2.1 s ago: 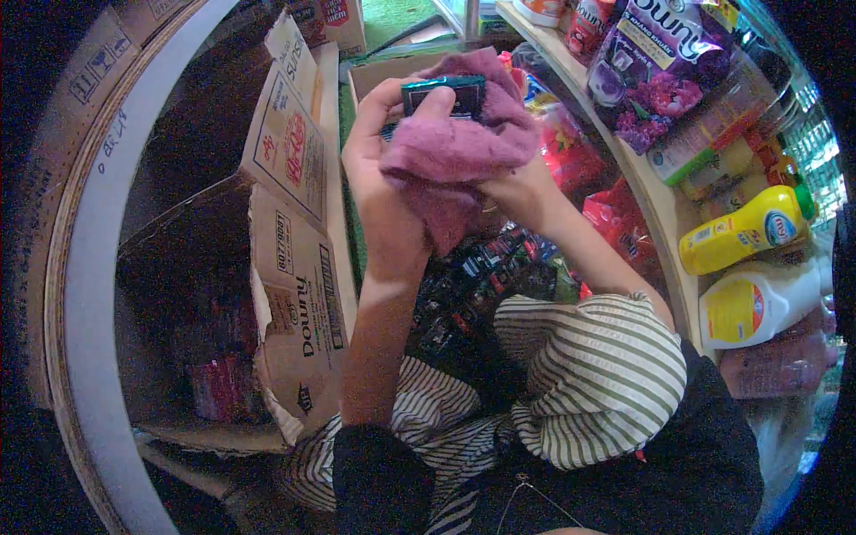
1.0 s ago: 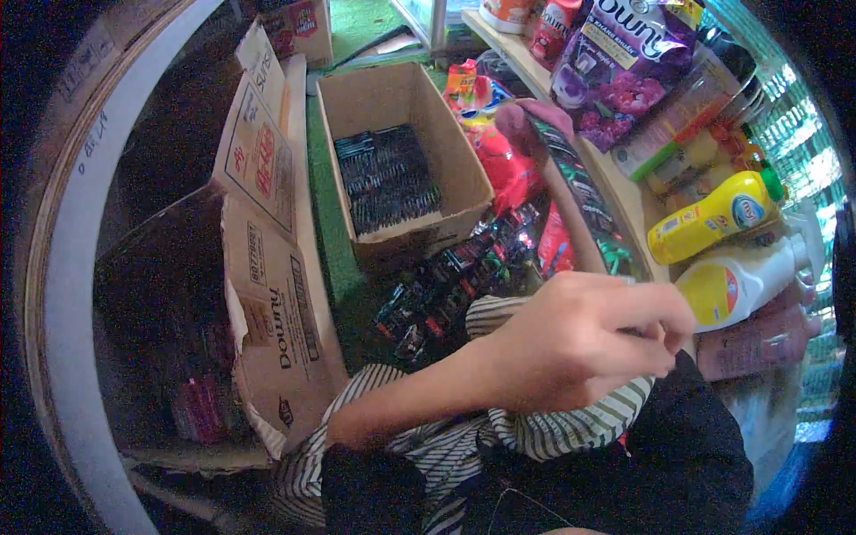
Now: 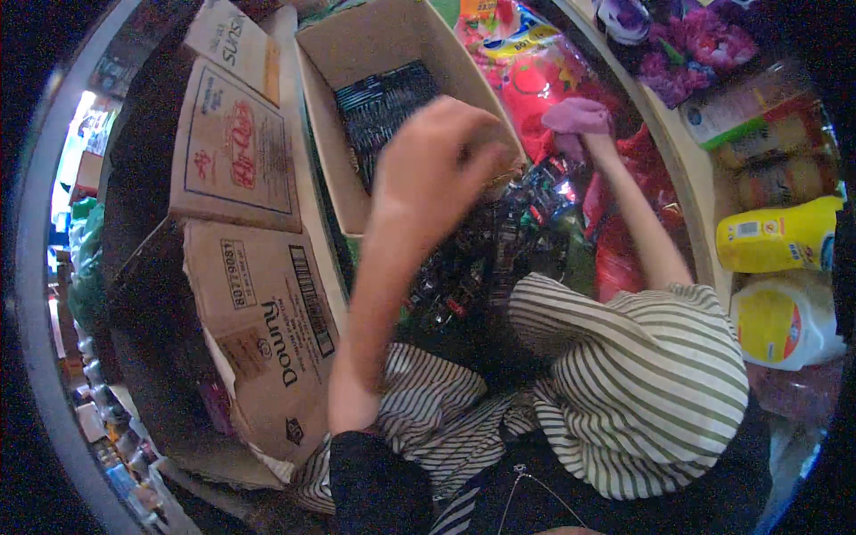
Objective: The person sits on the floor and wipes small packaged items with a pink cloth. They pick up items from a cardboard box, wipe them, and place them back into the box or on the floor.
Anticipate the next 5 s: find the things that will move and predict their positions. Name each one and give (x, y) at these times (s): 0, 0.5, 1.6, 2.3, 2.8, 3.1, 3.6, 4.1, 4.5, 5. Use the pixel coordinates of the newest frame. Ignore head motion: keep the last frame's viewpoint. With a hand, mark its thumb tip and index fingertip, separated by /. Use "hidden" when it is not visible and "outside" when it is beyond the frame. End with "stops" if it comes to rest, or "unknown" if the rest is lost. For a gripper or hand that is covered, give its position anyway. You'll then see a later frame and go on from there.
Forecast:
pink cloth: (578, 118) (586, 123) (571, 98) (542, 107) (483, 182) (488, 151) (464, 142) (515, 126) (474, 74) (510, 85)
black and lime sachet strip: hidden (436, 141) (404, 86) (377, 124) (382, 127) (376, 167) (387, 123) (474, 239) (514, 146) (510, 212)
left hand: (495, 149)/(488, 126) (452, 151)/(454, 148) (366, 33)/(373, 34) (293, 91)/(303, 86) (363, 88)/(367, 91) (416, 143)/(409, 106) (386, 102)/(382, 91) (497, 159)/(509, 152) (632, 434)/(649, 439) (522, 164)/(494, 184)
right hand: (566, 110)/(561, 108) (579, 117)/(575, 110) (566, 94)/(571, 77) (494, 106)/(501, 28) (451, 168)/(438, 135) (457, 138)/(465, 56) (423, 142)/(421, 74) (447, 118)/(445, 98) (465, 98)/(452, 89) (479, 56)/(456, 9)

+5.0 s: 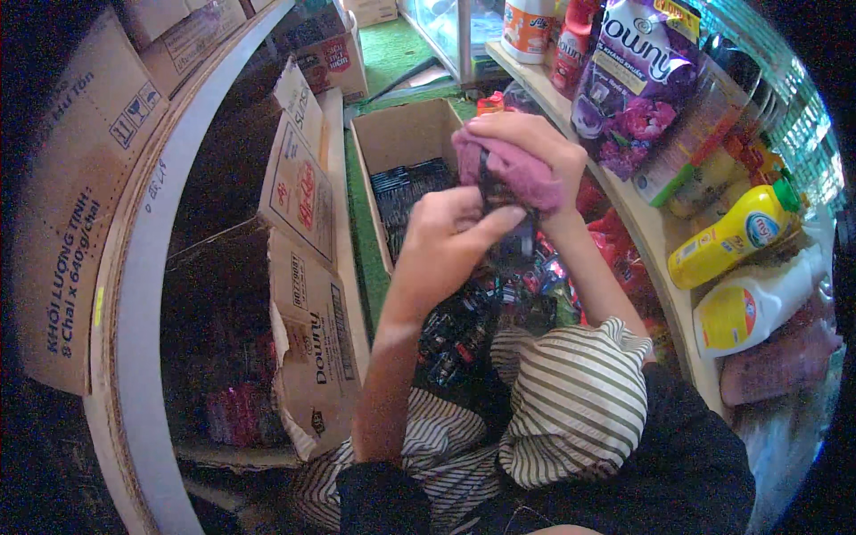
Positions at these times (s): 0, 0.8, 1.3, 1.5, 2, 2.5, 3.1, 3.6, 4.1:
pink cloth: (508, 169) (552, 172) (579, 191) (580, 195) (570, 218) (580, 225) (553, 204) (507, 161) (469, 141)
black and lime sachet strip: (508, 238) (566, 307) (551, 306) (530, 292) hidden hidden hidden hidden hidden
black Romano sachet strip: hidden hidden hidden hidden hidden (446, 245) (454, 182) (450, 174) (408, 193)
left hand: (514, 206)/(499, 222) (531, 426)/(491, 369) (566, 292)/(554, 286) (533, 256)/(520, 248) (459, 226)/(451, 226) (455, 228)/(452, 231) (445, 162)/(439, 158) (444, 153)/(444, 142) (390, 141)/(384, 146)
right hand: (493, 152)/(483, 126) (549, 176)/(556, 166) (573, 183)/(573, 175) (574, 186)/(578, 174) (562, 213)/(566, 202) (572, 223)/(577, 212) (554, 198)/(549, 187) (481, 179)/(481, 142) (463, 154)/(448, 132)

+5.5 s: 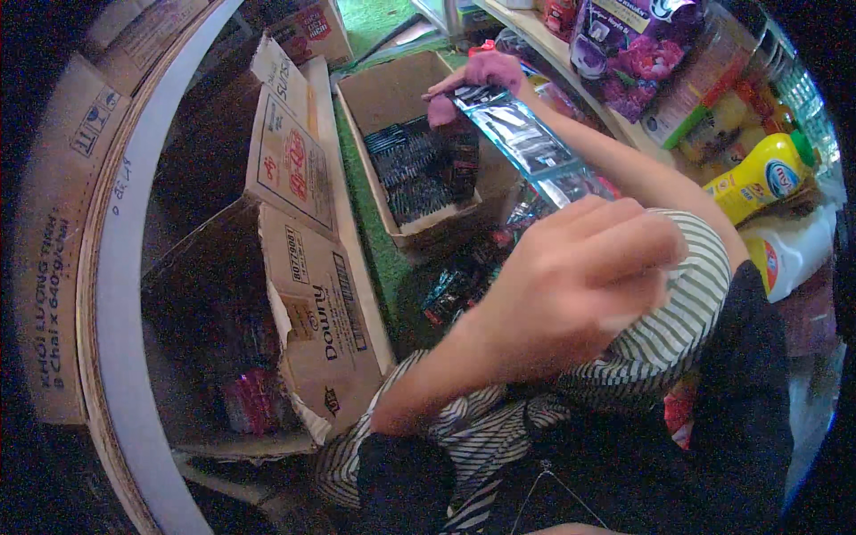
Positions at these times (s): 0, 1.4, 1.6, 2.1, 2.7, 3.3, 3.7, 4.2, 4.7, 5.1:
pink cloth: (481, 78) (488, 82) (519, 41) (514, 39) (478, 60) (520, 37) (559, 48) (534, 132) (524, 154) (514, 173)
black Romano sachet strip: (515, 140) (496, 163) (536, 152) (459, 193) (496, 162) (463, 142) (426, 175) (471, 285) (460, 353) (519, 290)
left hand: (649, 314)/(666, 283) (499, 133)/(502, 147) (543, 285)/(512, 266) (381, 464)/(388, 441) (453, 102)/(447, 84) (437, 179)/(436, 139) (314, 516)/(309, 465) (314, 528)/(306, 483) (376, 472)/(383, 408) (554, 242)/(558, 212)
right hand: (479, 77)/(485, 75) (453, 74)/(438, 65) (486, 61)/(488, 53) (526, 37)/(525, 32) (446, 37)/(426, 24) (496, 33)/(489, 33) (536, 53)/(540, 46) (529, 137)/(529, 130) (547, 154)/(545, 150) (528, 165)/(528, 163)

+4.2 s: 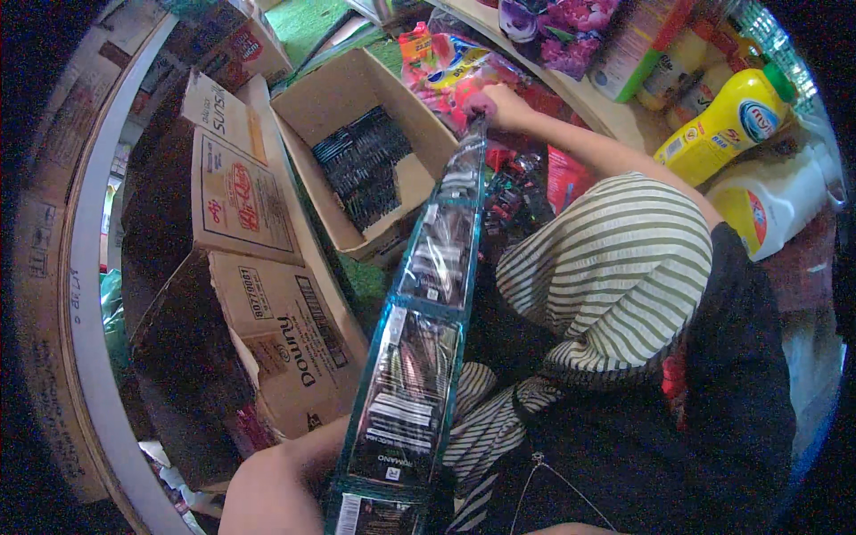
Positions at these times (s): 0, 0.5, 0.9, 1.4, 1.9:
pink cloth: (476, 110) (469, 135) (463, 157) (467, 113) (369, 100)
black Romano sachet strip: (428, 288) (424, 361) (478, 283) (466, 295) (466, 295)
left hand: outside/(283, 513) (327, 502)/(323, 446) (501, 230)/(500, 197) (388, 165)/(375, 150) (371, 165)/(364, 158)
right hand: (472, 116)/(471, 109) (495, 130)/(493, 125) (475, 146)/(476, 143) (464, 109)/(465, 102) (357, 64)/(364, 55)

